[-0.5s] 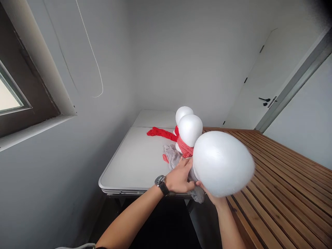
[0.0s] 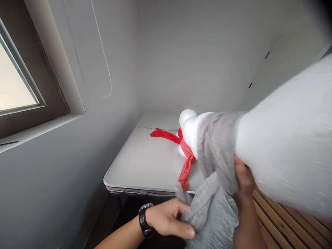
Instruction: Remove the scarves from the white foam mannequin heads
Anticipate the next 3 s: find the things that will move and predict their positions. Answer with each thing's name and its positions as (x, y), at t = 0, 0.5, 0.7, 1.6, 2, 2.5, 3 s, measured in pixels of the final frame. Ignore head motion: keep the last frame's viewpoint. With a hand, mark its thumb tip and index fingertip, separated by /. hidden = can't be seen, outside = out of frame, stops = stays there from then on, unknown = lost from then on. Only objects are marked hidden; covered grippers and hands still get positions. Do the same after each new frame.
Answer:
white foam mannequin head: (194, 161) (162, 155) stops
gray scarf: (214, 187) (157, 218) (158, 219) (162, 231) (163, 230) (160, 222) (139, 178)
left hand: (193, 238)/(206, 236) (138, 205)/(142, 194) (140, 185)/(140, 181) (158, 186)/(159, 185) (154, 192)/(154, 196) (147, 186)/(150, 186) (124, 177)/(129, 176)

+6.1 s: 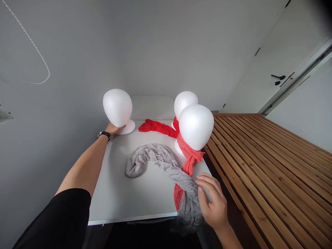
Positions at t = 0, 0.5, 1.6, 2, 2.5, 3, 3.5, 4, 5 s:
white foam mannequin head: (196, 129) (196, 129) hidden (224, 240) outside stops
coral pink scarf: (189, 158) (188, 158) (269, 133) outside (146, 242) (145, 241) (143, 241) (146, 242) (148, 227)
left hand: (127, 125)/(123, 120) (119, 137)/(111, 127) (112, 219)/(121, 203) outside (146, 241)/(146, 222) outside/(157, 234) (154, 237)/(157, 226) (159, 248)/outside (128, 225)/(136, 215)
right hand: (202, 189)/(197, 182) (188, 152)/(204, 138) (302, 120)/(307, 106) (202, 237)/(208, 222) (154, 243)/(159, 219) outside/(155, 238) outside/(161, 245) (154, 231)/(160, 246) (189, 202)/(187, 200)

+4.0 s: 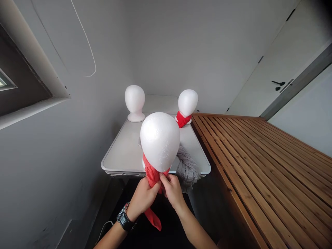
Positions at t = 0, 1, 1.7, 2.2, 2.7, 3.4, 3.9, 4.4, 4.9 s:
white foam mannequin head: (160, 142) (160, 142) (160, 142) (160, 142) (159, 146) (114, 107) (125, 112) stops
coral pink scarf: (154, 177) (155, 169) (193, 160) (186, 163) (175, 139) stops
left hand: (162, 180)/(161, 188) (142, 166)/(147, 166) (145, 141)/(145, 145) (150, 157)/(148, 142) (163, 165)/(154, 146) (126, 122)/(120, 116) (132, 126)/(125, 119) (131, 132)/(121, 127) (152, 144)/(149, 133)
right hand: (159, 173)/(162, 185) (184, 160)/(183, 161) (189, 139)/(188, 141) (181, 152)/(181, 145) (167, 160)/(166, 151) (181, 167)/(181, 158) (170, 169)/(167, 160) (175, 164)/(173, 156) (183, 162)/(192, 152)

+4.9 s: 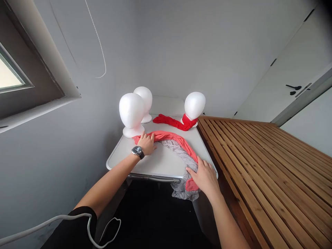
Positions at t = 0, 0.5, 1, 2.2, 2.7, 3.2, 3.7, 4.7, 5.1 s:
white foam mannequin head: (194, 107) (194, 107) hidden hidden (302, 87) (169, 144) (173, 146) stops
coral pink scarf: (181, 142) (182, 140) (203, 171) stops
bright red scarf: (176, 123) (176, 123) hidden hidden (211, 185) (167, 198) (167, 181) (171, 195) (169, 196)
left hand: (157, 146)/(154, 135) (163, 138)/(161, 136) (156, 148)/(154, 138) (149, 156)/(148, 149) (146, 155)/(146, 148) (159, 171)/(161, 170) (159, 182)/(161, 181) (165, 176)/(167, 181) (166, 177)/(165, 186)
right hand: (189, 167)/(197, 156) (189, 153)/(197, 147) unknown

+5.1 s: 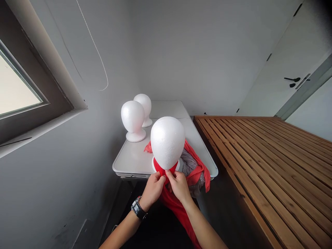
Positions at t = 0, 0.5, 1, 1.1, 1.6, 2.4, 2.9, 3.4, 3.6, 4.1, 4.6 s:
bright red scarf: (169, 190) (169, 192) (166, 190) (164, 188) (160, 183) (164, 182) (165, 181) (166, 181) (165, 175) (160, 170) (161, 167)
left hand: (167, 175)/(167, 183) (164, 168)/(164, 179) (149, 165)/(153, 168) (144, 163)/(146, 167) (153, 164)/(157, 169) (163, 188)/(166, 195) (152, 175)/(155, 180) (158, 171)/(160, 179) (150, 166)/(154, 168) (140, 159)/(143, 160) (132, 154)/(133, 153)
right hand: (166, 169)/(169, 182) (173, 166)/(175, 181) unknown

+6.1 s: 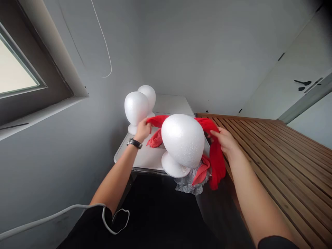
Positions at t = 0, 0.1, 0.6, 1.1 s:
white foam mannequin head: (182, 143) (182, 143) (181, 148) (141, 154)
bright red scarf: (210, 135) (211, 164) stops
left hand: (152, 126)/(154, 123) (158, 134)/(158, 131) (183, 167)/(175, 150) (146, 171)/(140, 156)
right hand: (207, 133)/(209, 132) (200, 142)/(202, 140) unknown

